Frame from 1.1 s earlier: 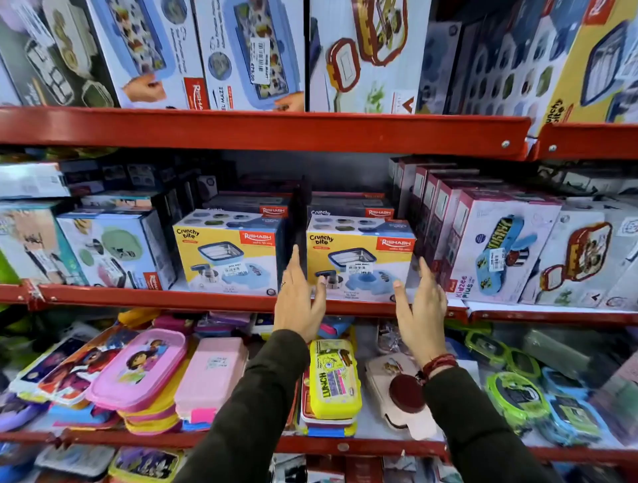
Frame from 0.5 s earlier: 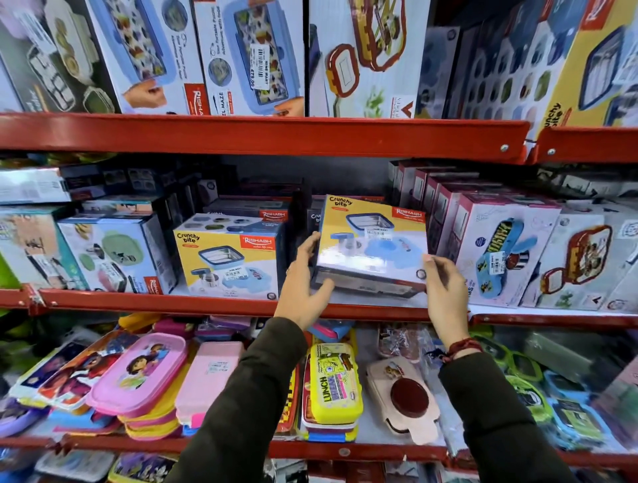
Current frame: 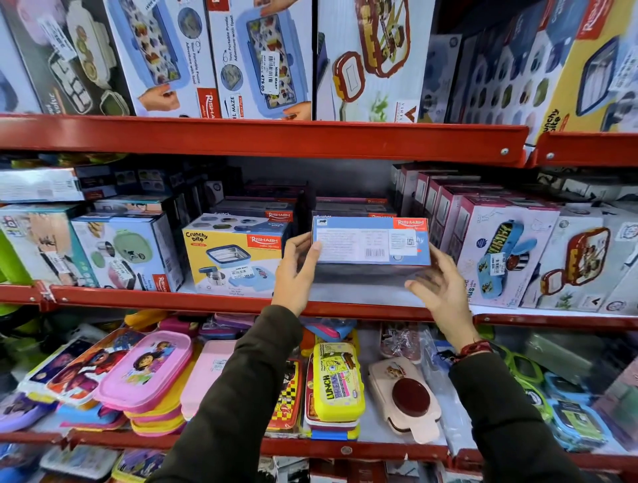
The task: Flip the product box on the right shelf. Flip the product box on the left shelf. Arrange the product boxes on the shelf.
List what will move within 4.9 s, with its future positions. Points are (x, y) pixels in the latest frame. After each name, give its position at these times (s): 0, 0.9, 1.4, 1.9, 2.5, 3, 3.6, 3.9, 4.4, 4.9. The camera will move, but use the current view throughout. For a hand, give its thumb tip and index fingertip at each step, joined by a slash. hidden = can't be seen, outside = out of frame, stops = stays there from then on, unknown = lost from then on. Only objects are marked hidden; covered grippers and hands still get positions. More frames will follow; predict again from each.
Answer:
Crunchy Bite lunch box carton: (371, 241) (358, 262) stops
Crunchy Bite lunch box carton: (236, 255) (236, 255) (236, 255) (236, 255) (233, 248) (228, 244) (230, 252) (235, 256) (230, 255) (222, 258)
left hand: (317, 248)/(315, 237) (312, 268)/(305, 243) (295, 272)/(290, 257) (203, 252)/(184, 242) (190, 282)/(176, 235) (180, 260)/(170, 241) (172, 250)/(178, 236) (183, 252)/(191, 243) (167, 236)/(190, 239) (160, 244)/(188, 242)
right hand: (405, 282)/(421, 245) (395, 274)/(407, 257) (404, 276)/(410, 260) (281, 268)/(290, 252) (262, 291)/(285, 250) (259, 271)/(282, 245) (272, 265)/(281, 242) (275, 271)/(285, 256) (268, 264)/(288, 249) (263, 254)/(281, 251)

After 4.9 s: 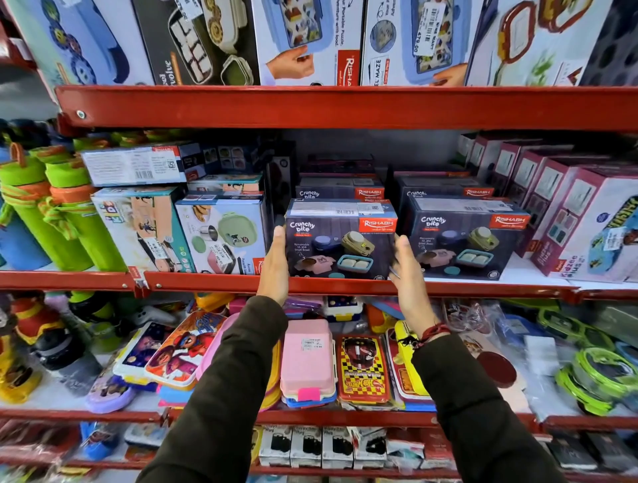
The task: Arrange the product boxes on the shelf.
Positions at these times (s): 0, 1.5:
Crunchy Bite lunch box carton: (340, 240) (369, 240)
left hand: (278, 227)/(292, 224) (449, 242)/(426, 230)
right hand: (400, 236)/(389, 231) (566, 240)/(526, 234)

